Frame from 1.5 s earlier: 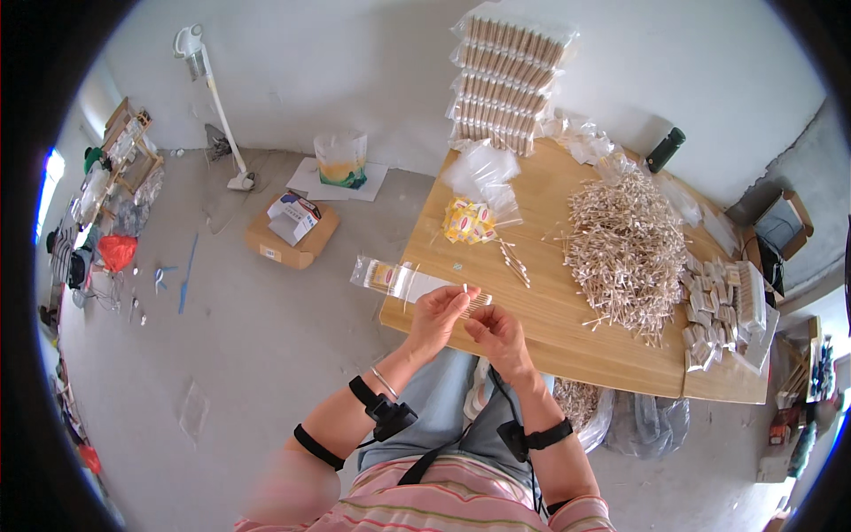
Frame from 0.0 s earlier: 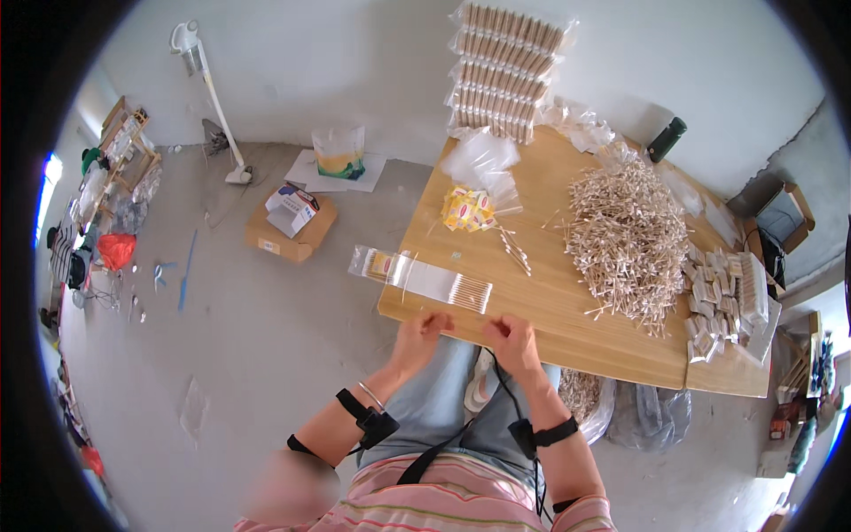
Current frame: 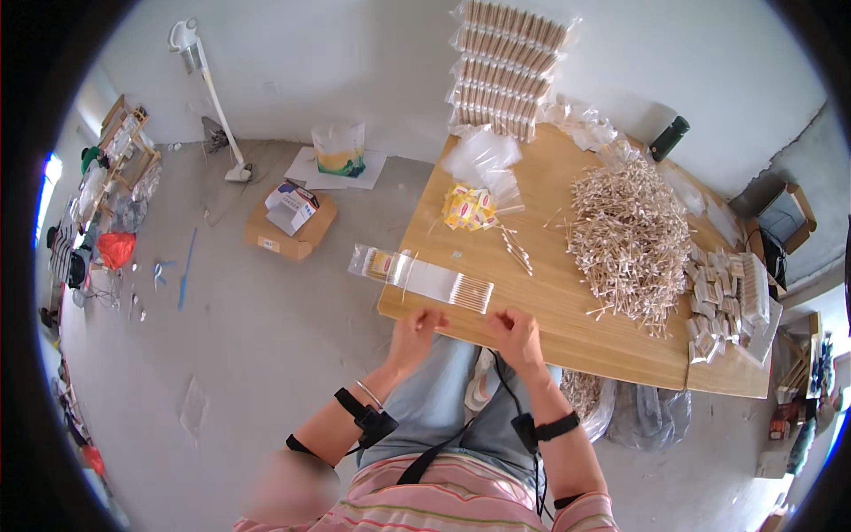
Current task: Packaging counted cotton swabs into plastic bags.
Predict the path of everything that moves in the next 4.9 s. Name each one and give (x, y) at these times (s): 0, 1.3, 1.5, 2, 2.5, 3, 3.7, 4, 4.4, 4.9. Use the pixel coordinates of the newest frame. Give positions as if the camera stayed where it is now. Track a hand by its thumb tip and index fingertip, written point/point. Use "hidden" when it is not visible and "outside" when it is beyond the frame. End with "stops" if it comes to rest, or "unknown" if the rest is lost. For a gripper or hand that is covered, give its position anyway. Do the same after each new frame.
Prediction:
left hand: (437, 310)/(444, 318) (441, 268)/(456, 257) (447, 266)/(460, 255) (449, 329)/(447, 304) (458, 336)/(458, 307) (464, 331)/(459, 300) (462, 322)/(459, 295) (466, 319)/(461, 290) (469, 318)/(462, 287) (471, 316)/(463, 282)
right hand: (492, 317)/(491, 318) (490, 292)/(506, 273) (455, 316)/(486, 282) (447, 319)/(486, 279) (449, 316)/(486, 278) (449, 317)/(486, 277) (450, 317)/(484, 278) stops

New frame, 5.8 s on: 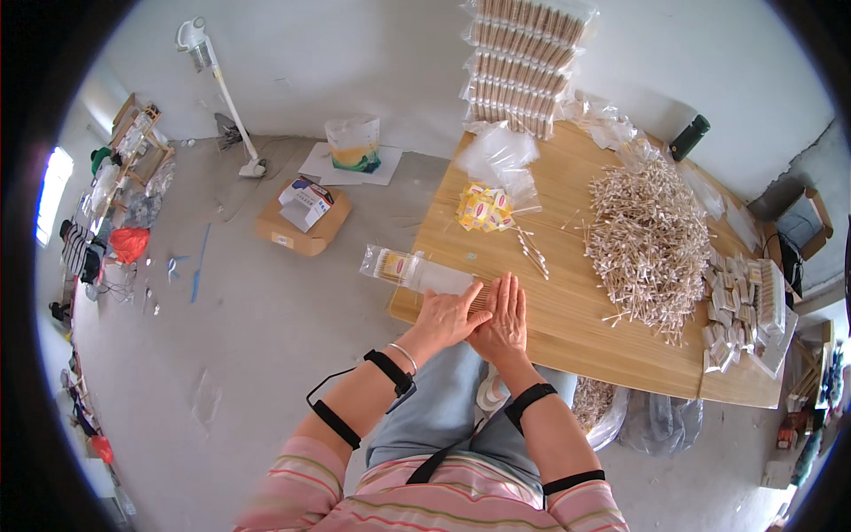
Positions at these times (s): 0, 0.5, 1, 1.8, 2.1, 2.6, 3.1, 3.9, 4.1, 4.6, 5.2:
bundle of cotton swabs: (483, 298) (474, 301) (474, 300) (471, 300) (477, 297) (474, 300) (471, 299) (469, 294) (467, 292) (447, 288) (433, 281)
single cotton swab: hidden (483, 279) (492, 264) stops
left hand: (489, 314)/(477, 281) (479, 277)/(478, 270) (462, 284)/(465, 266) (457, 280)/(466, 265) (452, 278)/(463, 262) (448, 279)/(461, 263) (456, 281)/(466, 265) (456, 280)/(466, 264) (451, 279)/(463, 260) (424, 270)/(438, 256) (417, 272)/(427, 255)
right hand: (464, 317)/(499, 280) (455, 321)/(496, 280) (456, 322)/(492, 285) (456, 323)/(487, 288) (476, 311)/(505, 277) (473, 326)/(501, 290) (454, 328)/(486, 292) (449, 319)/(484, 288) (450, 317)/(483, 287) (433, 310)/(459, 281) (420, 303)/(444, 274)

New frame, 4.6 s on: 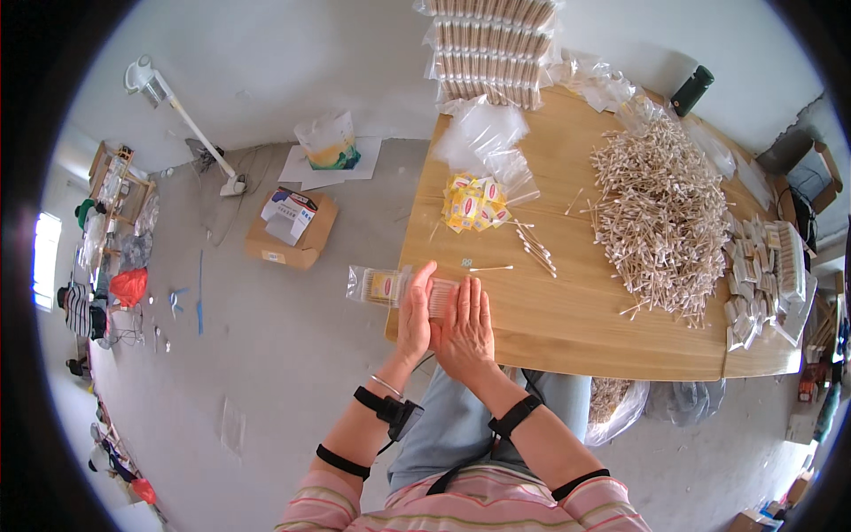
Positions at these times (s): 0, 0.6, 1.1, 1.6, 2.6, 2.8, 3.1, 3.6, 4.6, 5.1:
bundle of cotton swabs: (445, 299) (429, 294) (431, 295) (424, 294) (423, 294) (421, 295) (417, 294) (413, 291) (414, 293) (401, 290)
clear plastic bag with yellow label: (379, 285) (379, 285) (379, 285) (379, 285) (379, 285) (392, 291) (396, 291) stops
left hand: (415, 289)/(431, 264) (408, 292)/(418, 265) (412, 291)/(421, 264) (412, 299)/(419, 269) (400, 290)/(397, 264) (375, 275)/(368, 257) (379, 273)/(380, 260) (381, 274)/(386, 262) stops
right hand: (435, 324)/(458, 287) (419, 318)/(440, 282) (421, 325)/(437, 286) (418, 318)/(438, 280) (417, 320)/(439, 281) (413, 322)/(436, 280) (405, 319)/(428, 278) (411, 313)/(430, 274) (425, 287)/(440, 251) (402, 290)/(410, 252)

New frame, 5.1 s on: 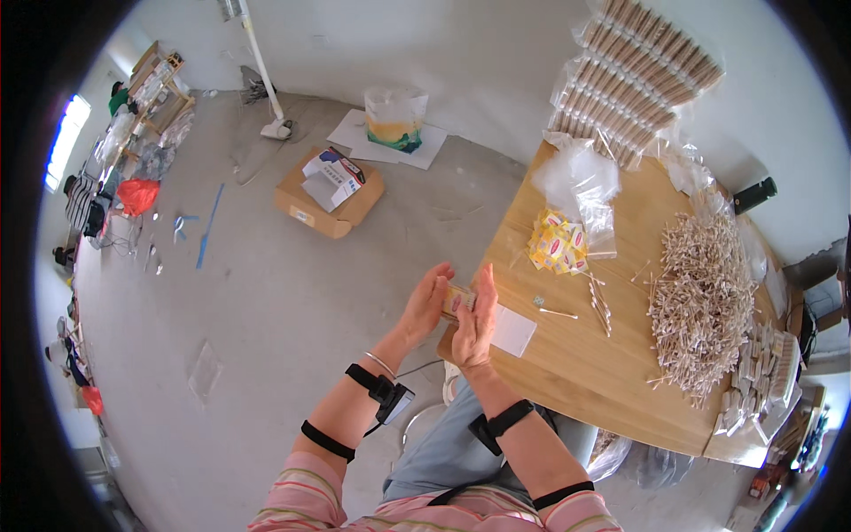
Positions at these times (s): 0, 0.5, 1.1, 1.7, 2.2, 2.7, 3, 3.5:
bundle of cotton swabs: (460, 303) (462, 299) (456, 295) (446, 294) (451, 291) (447, 294) stops
clear plastic bag with yellow label: (457, 302) (459, 298) (452, 294) (438, 289) (444, 287) (442, 291) stops
left hand: (443, 276)/(450, 266) (445, 276)/(452, 266) (442, 304)/(453, 313) (454, 294)/(455, 300) (458, 293)/(461, 293) (453, 290)/(460, 295) (461, 296)/(463, 297) (452, 303)/(452, 313)
right hand: (465, 305)/(485, 270) (467, 304)/(489, 277) (471, 299)/(478, 274) (462, 296)/(462, 277) stops

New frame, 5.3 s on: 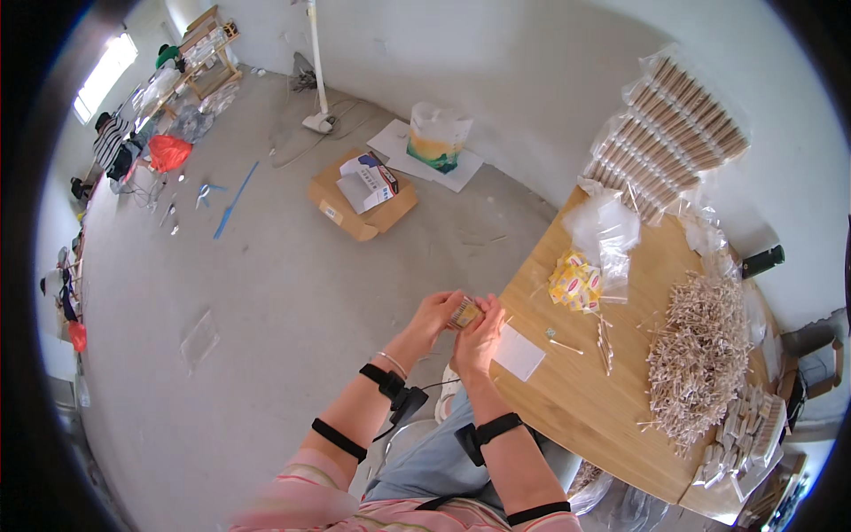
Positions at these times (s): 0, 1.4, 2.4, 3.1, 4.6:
bundle of cotton swabs: (465, 314) (455, 322) (576, 491) (566, 493) (558, 503)
clear plastic bag with yellow label: (465, 314) (453, 322) (576, 491) (566, 493) (557, 504)
left hand: (461, 296)/(469, 301) (443, 300)/(435, 305) (575, 509)/(586, 489) (570, 508)/(590, 488) (560, 529)/(585, 506)
right hand: (480, 316)/(489, 295) (505, 294)/(470, 281) (618, 490)/(578, 466) (583, 506)/(597, 504) (596, 513)/(606, 507)

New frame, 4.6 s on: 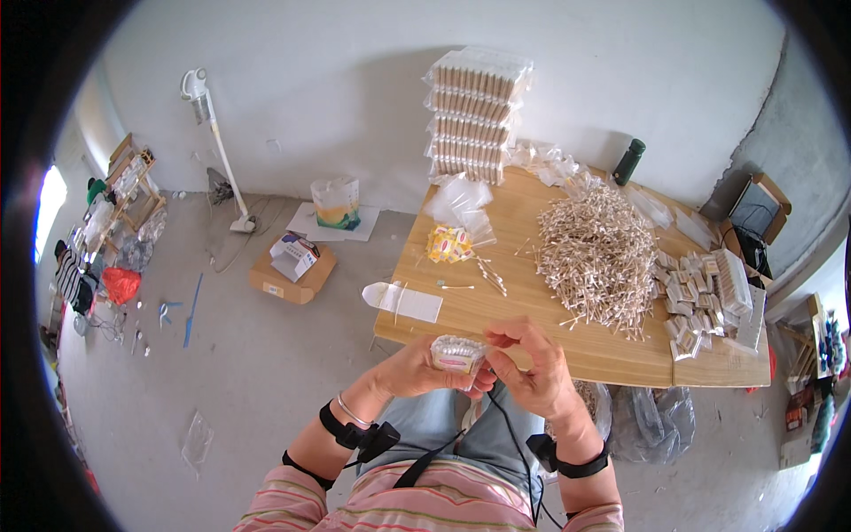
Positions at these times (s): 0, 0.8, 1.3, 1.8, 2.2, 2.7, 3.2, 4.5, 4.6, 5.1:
bundle of cotton swabs: (456, 356) (457, 357) (464, 373) (466, 379) (468, 377) (471, 360) (473, 339) (472, 353) stops
clear plastic bag with yellow label: (456, 358) (457, 357) (464, 373) (466, 379) (469, 375) (472, 357) (473, 337) (472, 352) stops
left hand: (474, 381)/(491, 359) (473, 384)/(488, 366) (474, 391)/(489, 369) (469, 396)/(483, 371) (476, 401)/(491, 383) (480, 383)/(491, 365) (478, 343)/(480, 329) (477, 354)/(475, 341) (476, 354)/(475, 342) (472, 352)/(469, 339)
right hand: (497, 354)/(496, 340) (494, 362)/(490, 357) (490, 363)/(482, 361) (487, 370)/(484, 373) (495, 362)/(493, 362) (489, 355)/(485, 346) (485, 341)/(485, 333) (484, 353)/(487, 346) (479, 355)/(483, 346) (476, 355)/(481, 340)

